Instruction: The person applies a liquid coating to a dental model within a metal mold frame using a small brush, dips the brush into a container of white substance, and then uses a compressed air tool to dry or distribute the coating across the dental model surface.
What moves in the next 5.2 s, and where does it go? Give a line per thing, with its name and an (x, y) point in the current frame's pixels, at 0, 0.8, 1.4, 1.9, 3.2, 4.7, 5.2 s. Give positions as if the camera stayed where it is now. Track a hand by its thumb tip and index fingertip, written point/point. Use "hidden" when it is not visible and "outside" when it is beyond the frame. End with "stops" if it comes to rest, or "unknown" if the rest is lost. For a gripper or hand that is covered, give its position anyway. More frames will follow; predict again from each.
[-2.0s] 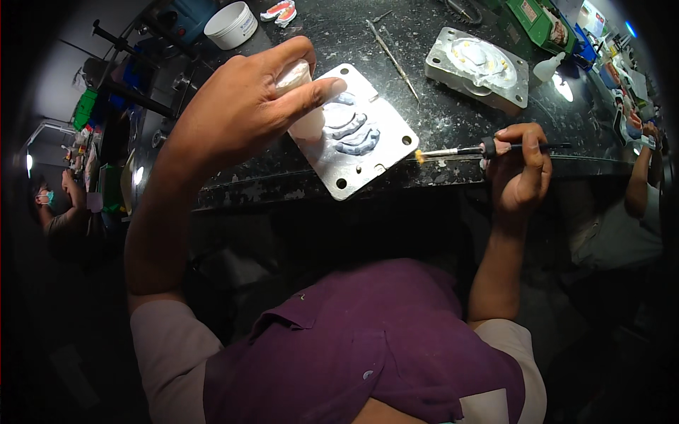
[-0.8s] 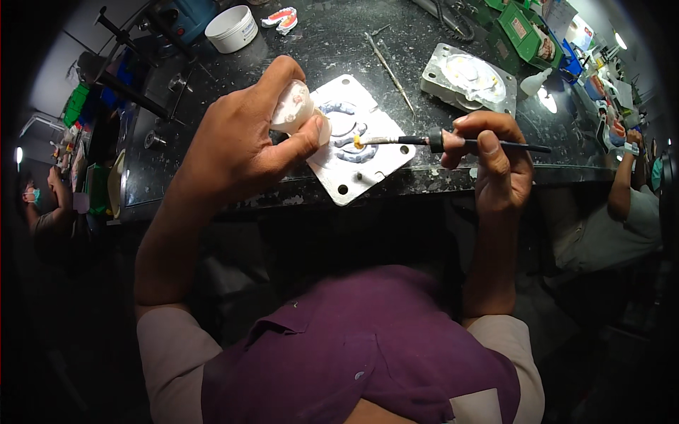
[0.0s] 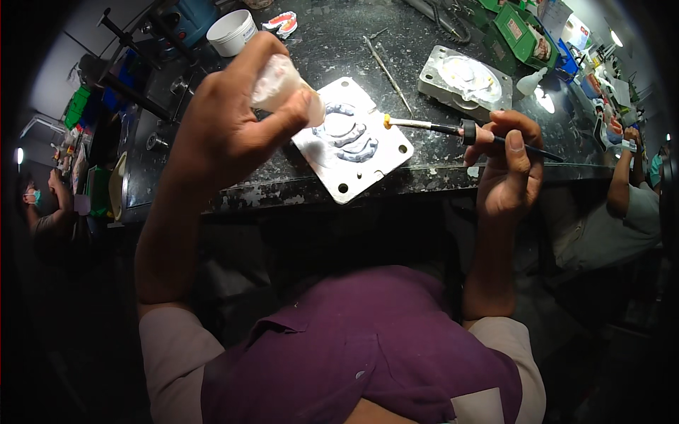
small black-handled brush: (469, 132) (467, 139) (463, 142) (460, 147) (399, 129) (401, 135) (366, 118)
translucent pinkish plastic bottle: (289, 93) (285, 103) (286, 104) (282, 108) (297, 108) (296, 90) (280, 69)
left hand: (303, 98)/(286, 73) (304, 101)/(286, 82) (317, 102)/(289, 99) (320, 105)/(287, 105) (323, 105)/(290, 103) (324, 91)/(295, 87) (300, 63)/(283, 29)
right hand: (514, 133)/(492, 110) (514, 136)/(487, 118) (509, 133)/(483, 123) (506, 133)/(480, 124) (429, 115)/(413, 108) (422, 124)/(410, 120) (371, 118)/(362, 108)

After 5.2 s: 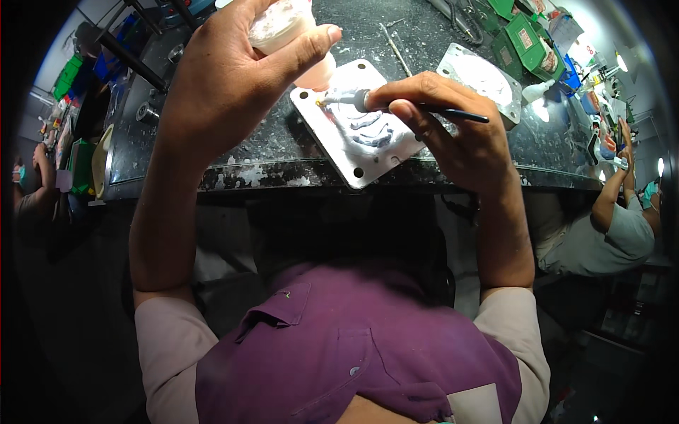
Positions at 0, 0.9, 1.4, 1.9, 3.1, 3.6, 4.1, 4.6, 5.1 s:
small black-handled brush: (390, 104) (396, 67) (398, 74) (407, 65) (407, 86) (437, 74) (452, 101) (456, 134) (465, 126)
translucent pinkish plastic bottle: (297, 42) (204, 108) (200, 112) stops
left hand: (330, 37)/(310, 0) (215, 119)/(200, 97) (307, 159)/(242, 88) (370, 184)/(301, 70) (371, 184)/(305, 72) (340, 188)/(297, 68) (385, 190)/(310, 81) (351, 186)/(301, 79) (335, 190)/(299, 77)
right hand: (396, 105)/(387, 94) (415, 49)/(393, 61) (421, 37)/(395, 59) (416, 54)/(404, 60) (415, 85)/(406, 77) (455, 59)/(434, 69) (483, 95)/(460, 91) (487, 148)/(465, 129) (490, 127)/(461, 111)

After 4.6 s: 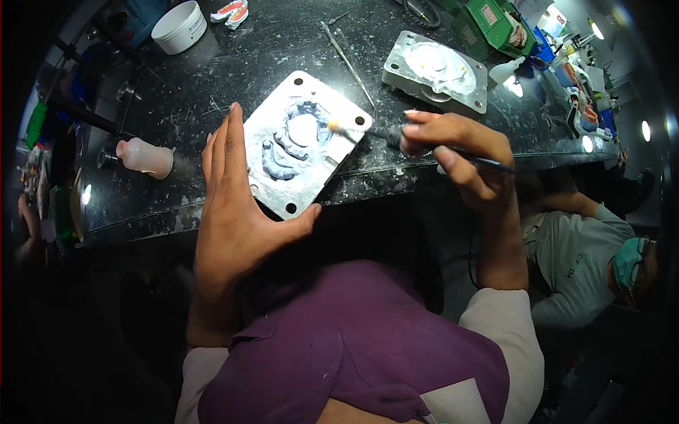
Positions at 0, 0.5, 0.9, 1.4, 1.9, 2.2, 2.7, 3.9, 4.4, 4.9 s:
metal mold frame with blue-gray dental model: (300, 142) (300, 144) (292, 148) (288, 147) (292, 145) (294, 142) (285, 146) stops
small black-handled brush: (408, 139) (417, 128) (420, 145) (410, 131) (396, 137) (372, 110) (251, 107) (354, 72) (354, 95) (296, 88)
left hand: (305, 207)/(235, 104) (289, 213)/(233, 102) (257, 212)/(223, 105) (235, 188)/(198, 97) (308, 219)/(227, 103) (312, 219)/(229, 102) (318, 216)/(227, 103) (309, 219)/(231, 102) (326, 219)/(227, 99) (333, 212)/(223, 102)
right hand: (447, 150)/(418, 132) (447, 126)/(412, 112) (451, 130)/(416, 118) (442, 125)/(410, 119) (420, 131)/(395, 119) (397, 91)/(373, 105) (254, 151)/(312, 120) (376, 49)/(356, 62) (360, 76)/(348, 87) (277, 47)/(293, 72)

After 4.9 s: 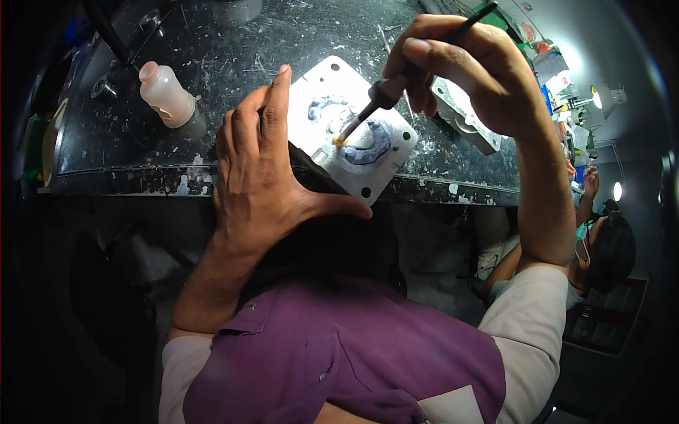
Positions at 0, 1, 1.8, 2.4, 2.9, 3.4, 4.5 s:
metal mold frame with blue-gray dental model: (346, 128) (344, 124) (323, 117) (276, 222) (258, 245) (258, 236) (258, 235)
small black-handled brush: (398, 83) (441, 128) hidden hidden hidden hidden hidden
metal compressed air gun: hidden hidden hidden hidden (438, 274) (308, 298) (289, 290)
left hand: (354, 207)/(287, 64) (340, 182)/(277, 62) (310, 75)/(301, 65) (182, 208)/(212, 188) (212, 245)/(226, 240) (213, 238)/(228, 234) (213, 236)/(228, 229)
right hand: (406, 42)/(392, 67) (480, 105)/(451, 115) (147, 62)/(167, 22) (448, 202)/(455, 196) (426, 281)/(430, 262) (299, 308)/(307, 289) (275, 303)/(292, 287)

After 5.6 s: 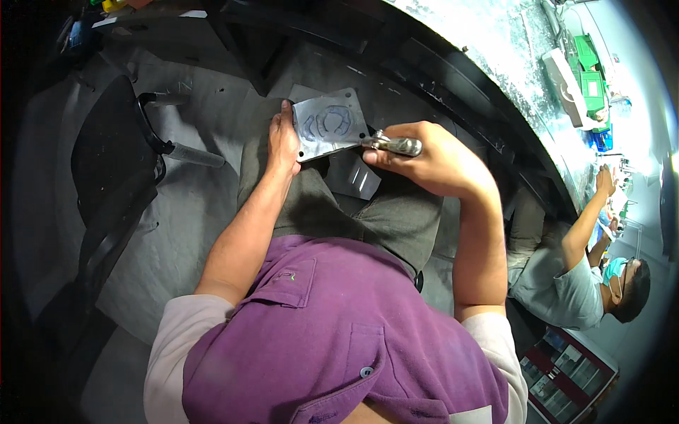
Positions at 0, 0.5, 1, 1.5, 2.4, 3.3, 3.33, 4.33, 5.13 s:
metal compressed air gun: (393, 144) (357, 151) (411, 157) (405, 164) (410, 154) (406, 139) (409, 139) (367, 142) (373, 142)
left hand: (283, 99)/(301, 107) (286, 95)/(305, 103) (285, 97)/(305, 103) (284, 96)/(306, 102) (286, 96)/(309, 100) (294, 95)/(316, 101) (295, 95)/(316, 101) (297, 94)/(313, 103) (294, 97)/(304, 108)
right hand: (365, 152)/(380, 151) (336, 161)/(357, 155) (390, 161)/(407, 162) (382, 179)/(397, 175) (391, 157)/(407, 160) (383, 144)/(399, 144) (387, 143)/(403, 145) (350, 145)/(365, 144) (353, 158)/(366, 155)

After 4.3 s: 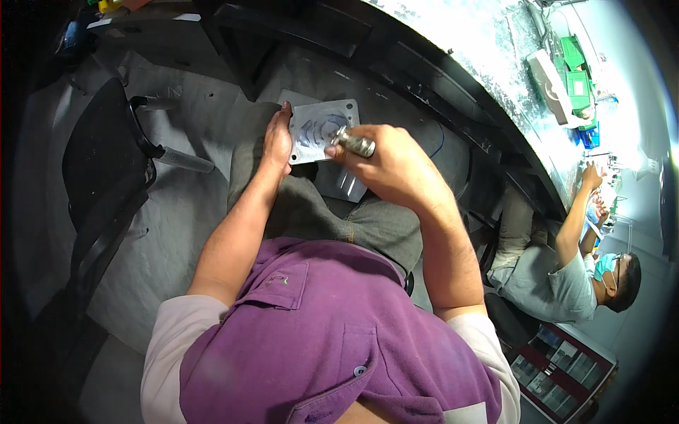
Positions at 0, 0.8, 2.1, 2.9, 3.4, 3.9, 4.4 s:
metal compressed air gun: (352, 142) (358, 143) (372, 157) (376, 169) (386, 152) (380, 159) (397, 169)
left hand: (284, 98)/(300, 106) (282, 101)/(291, 112) (276, 101)/(289, 102) (277, 100)/(288, 96) (274, 99)/(286, 97) (279, 100)/(290, 108) (276, 99)/(285, 97)
right hand: (335, 145)/(350, 145) (339, 158)/(352, 155) (355, 167)/(368, 161) (364, 174)/(376, 170) (368, 155)/(380, 153) (363, 166)/(377, 164) (377, 176)/(389, 172)

